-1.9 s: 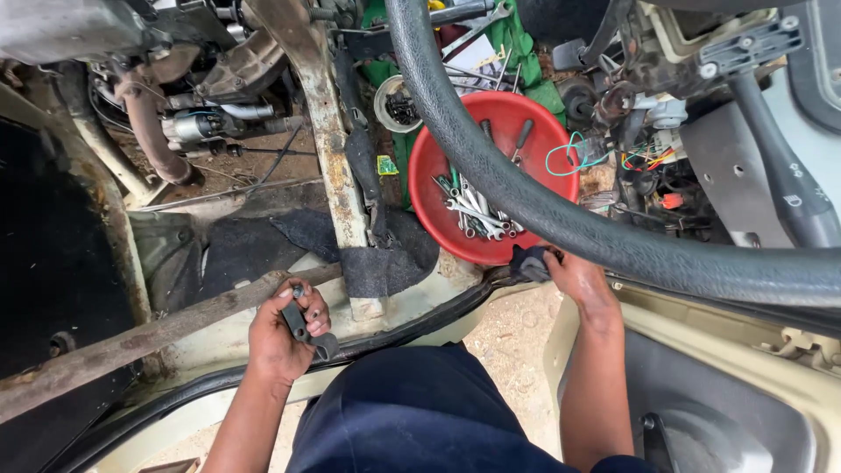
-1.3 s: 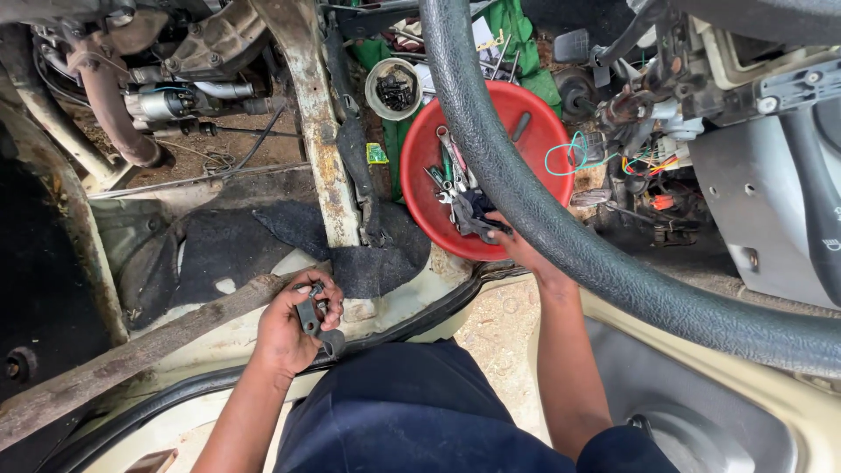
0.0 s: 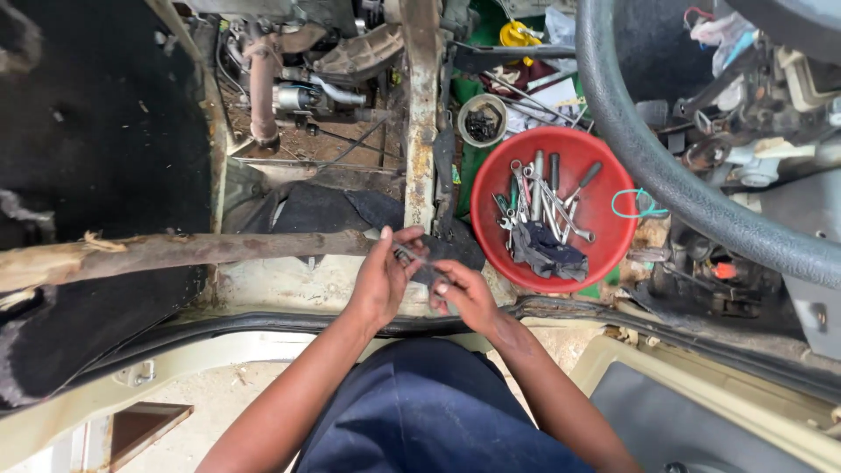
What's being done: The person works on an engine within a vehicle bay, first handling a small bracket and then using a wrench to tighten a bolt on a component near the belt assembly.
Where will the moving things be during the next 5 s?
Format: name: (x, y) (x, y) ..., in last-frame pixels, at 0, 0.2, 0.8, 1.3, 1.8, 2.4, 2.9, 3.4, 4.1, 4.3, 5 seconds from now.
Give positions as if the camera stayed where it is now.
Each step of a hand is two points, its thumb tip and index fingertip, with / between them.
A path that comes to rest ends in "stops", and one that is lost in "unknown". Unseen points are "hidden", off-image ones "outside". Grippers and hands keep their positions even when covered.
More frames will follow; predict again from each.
curved grey metal bracket: (423, 268) (461, 261) (403, 197) (319, 114) (303, 65) (311, 52) (310, 50) (334, 54) (344, 52) (334, 67) (347, 66)
small metal bolts with washers: (401, 255) (383, 289) hidden hidden (319, 96) (322, 87) (333, 78) (321, 71) (301, 60) (295, 57) (318, 69)
left hand: (390, 234)/(416, 235) (377, 279)/(389, 273) (315, 241)/(315, 228) (333, 119)/(330, 126) (312, 80)/(318, 90) (316, 70)/(323, 80) (325, 68)/(331, 72) (337, 80)/(328, 57) (329, 63)/(305, 18) (312, 57)/(291, 30) (329, 69)/(320, 53)
right hand: (438, 286)/(429, 266) (471, 259)/(446, 254) (416, 189)/(409, 189) (323, 87)/(318, 94) (326, 93)/(318, 74) (329, 87)/(325, 75) (341, 80)/(344, 72) (339, 78)/(339, 69) (326, 73)/(331, 56) (314, 65)/(325, 53) (325, 67)/(333, 54)

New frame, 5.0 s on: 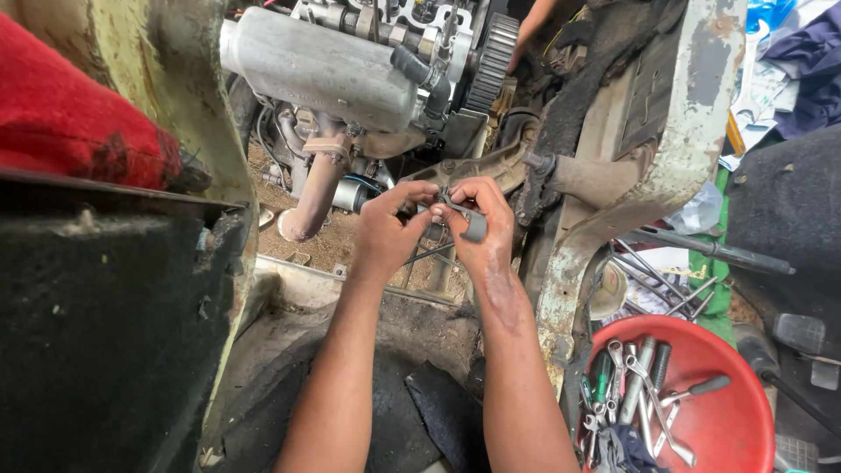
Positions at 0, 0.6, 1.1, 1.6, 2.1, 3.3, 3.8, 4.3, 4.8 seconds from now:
curved grey metal bracket: (467, 218) (442, 199) (450, 155) (463, 132) (468, 138) (479, 131) (476, 127) (476, 128) (477, 134)
left hand: (437, 212)/(431, 188) (422, 193)/(417, 175) (433, 158)/(427, 140) (436, 145)/(422, 133) (436, 139)/(421, 143) (453, 134)/(435, 133) (442, 132)/(442, 138) (446, 134)/(443, 142) (437, 131)/(441, 136)
right hand: (432, 207)/(452, 198) (459, 191)/(472, 142) (474, 148)/(482, 147) (471, 147)/(478, 144) (464, 151)/(473, 145) (533, 68)/(498, 73) (536, 66)/(507, 54) (534, 66)/(504, 59) (533, 73)/(504, 65)

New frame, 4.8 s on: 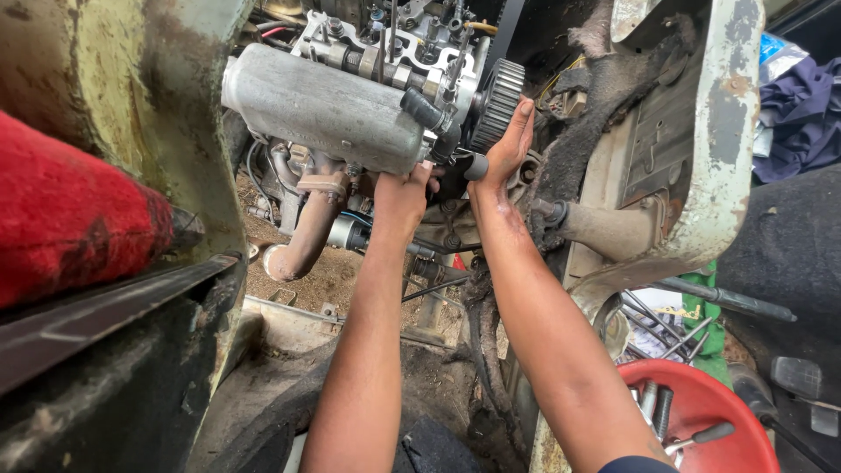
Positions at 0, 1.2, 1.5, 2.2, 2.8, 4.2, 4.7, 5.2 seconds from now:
curved grey metal bracket: (473, 164) (473, 164) (472, 164) (473, 162) (469, 167) (450, 163) hidden hidden
left hand: (431, 160)/(436, 165) (427, 160)/(433, 172) (425, 163)/(430, 174) (438, 162)/(436, 174) (425, 166)/(418, 182) (399, 190)/(399, 177) (412, 183)/(406, 171) (419, 182)/(409, 172)
right hand: (533, 104)/(503, 94) (532, 103)/(508, 90) (533, 106)/(526, 84) (542, 105)/(529, 92) (535, 116)/(521, 103) (435, 174)/(457, 153) (433, 175)/(450, 160) unknown

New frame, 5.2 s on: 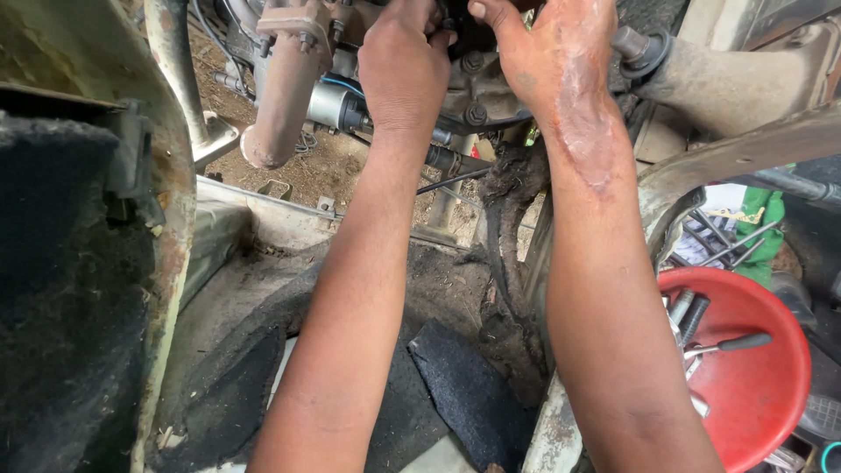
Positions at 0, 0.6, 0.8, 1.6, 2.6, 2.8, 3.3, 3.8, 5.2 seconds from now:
left hand: (447, 30)/(434, 12) (439, 30)/(430, 20) (440, 22)/(429, 10) (447, 14)/(426, 30) (447, 11)/(428, 29) (453, 16)/(427, 31) (447, 10)/(428, 32) (443, 4)/(419, 28) outside/(427, 4)

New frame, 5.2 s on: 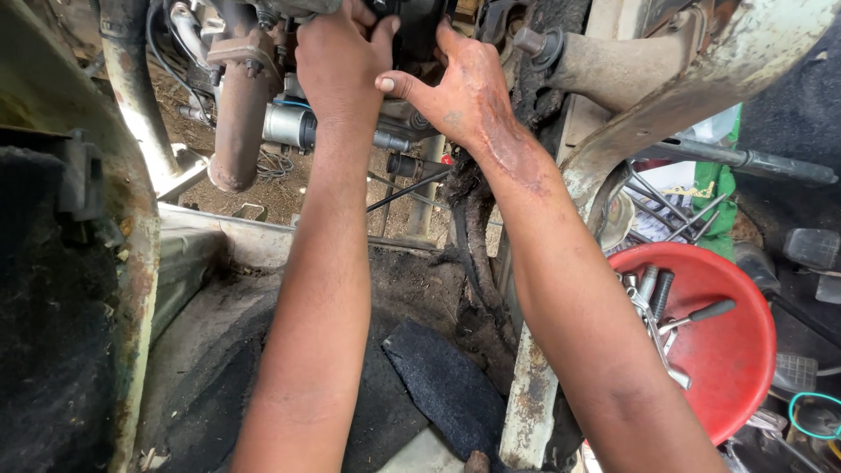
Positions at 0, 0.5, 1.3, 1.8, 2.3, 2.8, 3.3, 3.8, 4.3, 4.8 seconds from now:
left hand: (390, 21)/(368, 33) outside/(385, 16) outside/(390, 25) outside/(375, 28) outside/(388, 21) outside/(389, 21) (378, 2)/(394, 20) outside/(392, 13) (390, 4)/(390, 27) outside/(391, 25)

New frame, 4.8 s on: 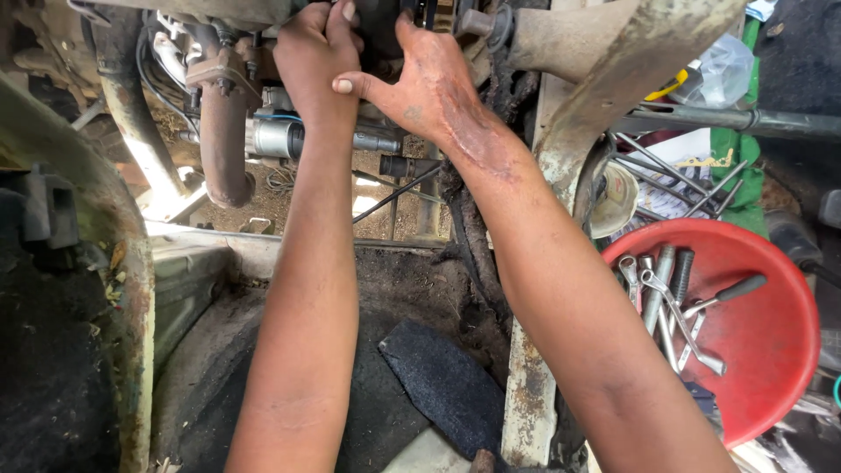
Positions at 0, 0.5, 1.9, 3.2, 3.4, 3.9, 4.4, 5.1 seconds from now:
left hand: outside/(350, 31) outside/(341, 15) (355, 116)/(330, 95) (349, 98)/(336, 91) (347, 98)/(336, 89) (341, 94)/(328, 89) (346, 95)/(334, 89) (318, 54)/(311, 57)
right hand: (332, 97)/(390, 38) (332, 94)/(389, 34) (340, 87)/(384, 22) (336, 58)/(368, 10) (334, 105)/(351, 58) (364, 138)/(362, 122) (380, 108)/(377, 98) (345, 194)/(343, 179)

